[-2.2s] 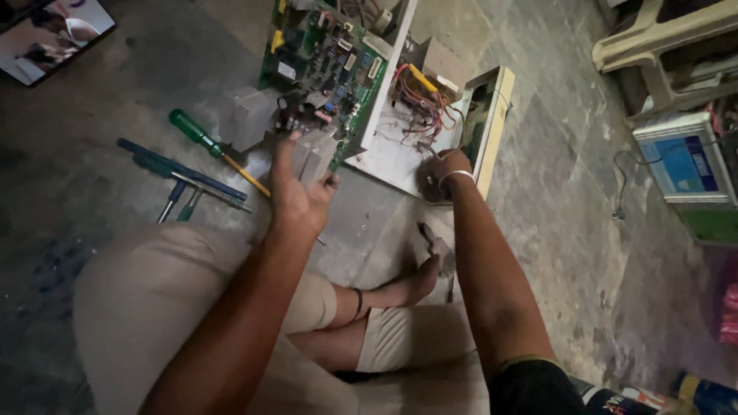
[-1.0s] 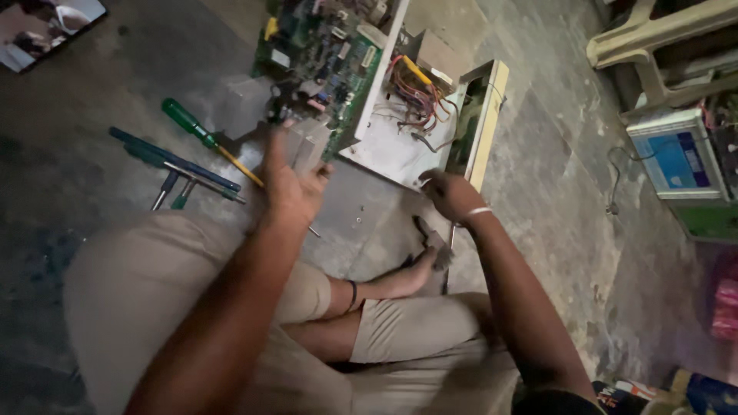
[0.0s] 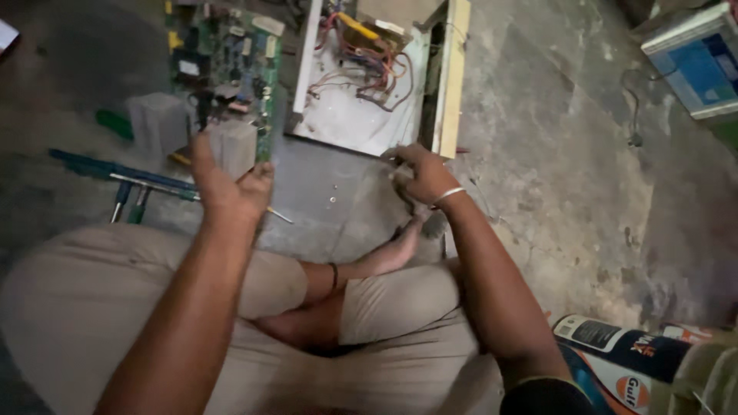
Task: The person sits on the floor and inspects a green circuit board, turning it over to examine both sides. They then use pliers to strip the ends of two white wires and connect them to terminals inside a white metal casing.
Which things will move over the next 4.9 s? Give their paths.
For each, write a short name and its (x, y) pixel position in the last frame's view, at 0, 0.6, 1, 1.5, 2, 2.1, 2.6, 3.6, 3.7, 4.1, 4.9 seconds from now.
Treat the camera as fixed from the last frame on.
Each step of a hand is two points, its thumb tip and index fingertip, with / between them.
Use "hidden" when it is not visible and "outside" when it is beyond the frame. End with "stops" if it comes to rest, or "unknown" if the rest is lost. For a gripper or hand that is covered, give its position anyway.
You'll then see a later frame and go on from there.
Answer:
green circuit board: (217, 83) (219, 81) (218, 90) (218, 89) (218, 72) (219, 63) (228, 72) (238, 102) (238, 115) (262, 155) (232, 126)
thin white wire: hidden hidden hidden hidden (447, 19) (453, 20) (468, 80) hidden hidden hidden (651, 230)
left hand: (202, 134)/(221, 130) (205, 129)/(223, 126) (204, 126)/(219, 122) (210, 127)/(232, 125) (210, 123)/(225, 124) (212, 124)/(223, 124) (220, 129)/(231, 127) (214, 128)/(225, 125) (269, 158)/(273, 156) (435, 232)/(432, 234) (225, 131)/(234, 137)
right hand: (400, 176)/(392, 153) (378, 177)/(383, 145) (378, 165)/(384, 153) (375, 160)/(375, 139) (450, 29)/(455, 14) (461, 24)/(461, 15) (458, 36)/(460, 36) (557, 165)/(557, 155) (570, 180)/(567, 171) (500, 262)/(502, 251) (648, 237)/(651, 232)

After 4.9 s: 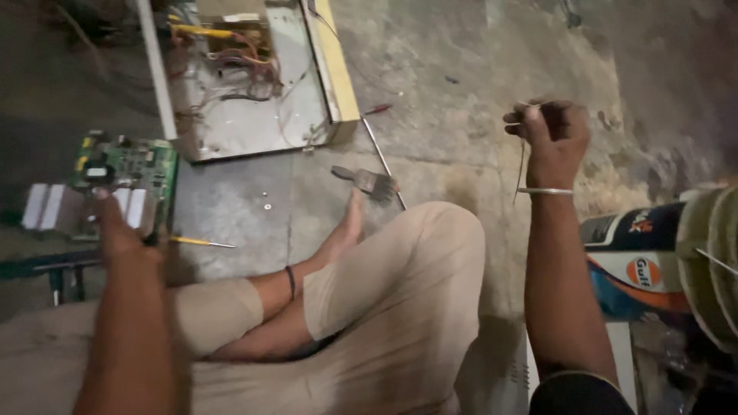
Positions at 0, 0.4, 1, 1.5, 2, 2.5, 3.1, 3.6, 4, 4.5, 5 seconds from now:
green circuit board: (115, 184) (115, 194) (112, 191) (117, 189) (113, 203) stops
thin white wire: (517, 161) (413, 75) (416, 89) (406, 95) (389, 115) (280, 185) (267, 189) (275, 194) stops
thin white wire: (533, 104) (393, 98) (432, 142) (423, 152) (380, 148) (297, 187) (273, 203) (289, 214) (289, 218) (291, 204) (294, 206)
left hand: (103, 192)/(124, 194) (126, 201)/(132, 198) (132, 217)/(136, 216) (135, 228)/(131, 222) (168, 204)/(138, 190) (281, 210)/(287, 194) (265, 200)/(282, 199) stops
right hand: (532, 112)/(535, 106) (399, 100)/(404, 98) (432, 92)/(421, 94) (422, 102)/(409, 95) (391, 126)/(384, 109) (300, 189)/(302, 174) (300, 180)/(296, 166) (302, 206)/(301, 197) (296, 223)/(299, 219) (304, 208)/(305, 201) (306, 207)/(304, 200)

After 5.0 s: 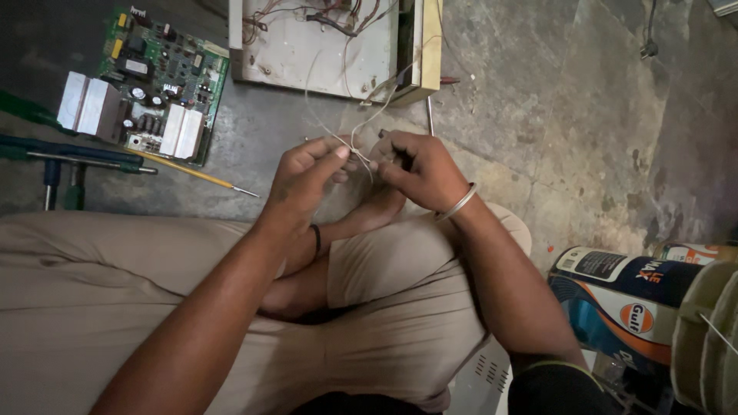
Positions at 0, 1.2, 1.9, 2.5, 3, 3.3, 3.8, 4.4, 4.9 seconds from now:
thin white wire: (348, 143) (346, 147) (342, 137) (314, 122) (303, 112) (303, 110) (313, 117) (322, 115) (325, 118)
thin white wire: (367, 164) (369, 163) (491, 63) (509, 10) (508, 18) (507, 16) (497, 19) (501, 18) (490, 32)
left hand: (344, 151)/(357, 148) (355, 157)/(357, 158) (351, 146)/(348, 144) (321, 127)/(320, 121) (306, 117)/(307, 112) (309, 116)/(309, 112) (321, 123)/(317, 116) (330, 127)/(327, 114) (333, 130)/(333, 117)
right hand: (379, 169)/(378, 160) (382, 170)/(383, 154) (510, 47)/(502, 44) (539, 37)/(537, 23) (534, 45)/(528, 32) (534, 45)/(529, 31) (527, 41)/(528, 34) (531, 41)/(531, 32) (515, 52)/(512, 46)

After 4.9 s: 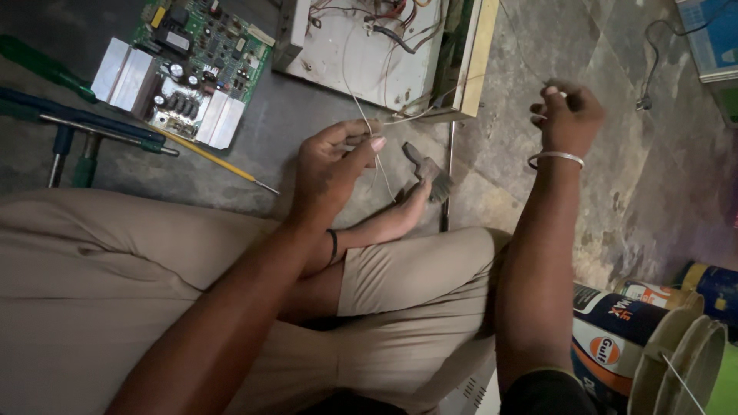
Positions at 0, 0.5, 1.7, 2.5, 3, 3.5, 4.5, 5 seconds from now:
thin white wire: (371, 129) (375, 145) hidden hidden hidden hidden hidden hidden
thin white wire: (530, 67) (503, 74) (488, 89) (565, 126) hidden hidden hidden hidden
left hand: (380, 143)/(378, 129) (385, 160)/(387, 149) (415, 202)/(412, 161) (417, 204)/(417, 177) (424, 209)/(406, 182) (389, 217)/(378, 193) (420, 197)/(412, 176) (412, 198)/(403, 180)
right hand: (551, 90)/(549, 85) (507, 112)/(510, 105) (493, 108)/(493, 118) (581, 101)/(584, 90) (518, 55)/(531, 44) unknown

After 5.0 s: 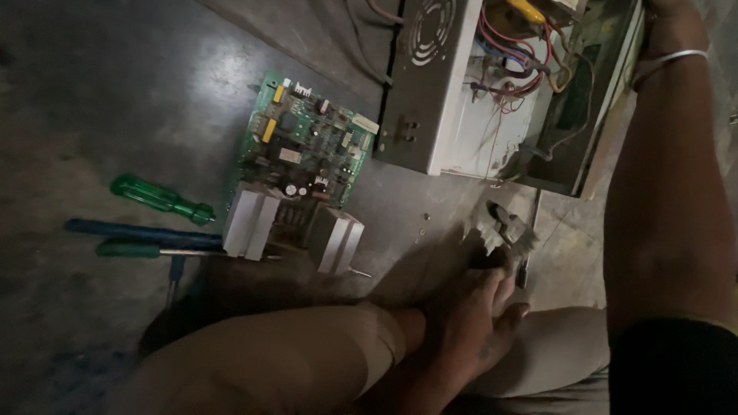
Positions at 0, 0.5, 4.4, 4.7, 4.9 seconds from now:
left hand: (523, 308)/(509, 280) (508, 299)/(494, 265) (521, 208)/(511, 166) (518, 204)/(516, 171) (520, 203)/(518, 171)

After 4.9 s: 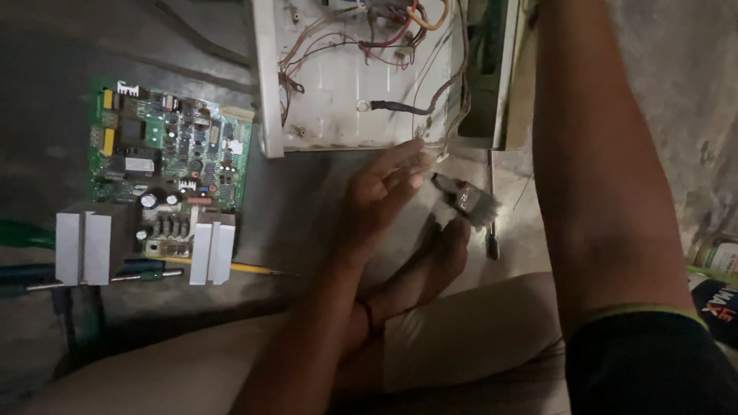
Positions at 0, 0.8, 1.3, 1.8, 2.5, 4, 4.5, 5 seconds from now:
green circuit board: (161, 179) (161, 179) (161, 179) (161, 179) (122, 158) (414, 213) (435, 243) (446, 178)
brown cable with black sleeve: (404, 108) (404, 108) (462, 81) (500, 62) (496, 51) hidden hidden hidden
left hand: (417, 179)/(418, 143) (384, 179)/(381, 127) (402, 208)/(391, 156) (295, 301)/(282, 234) (223, 256)/outside outside outside (397, 368)/(295, 267)

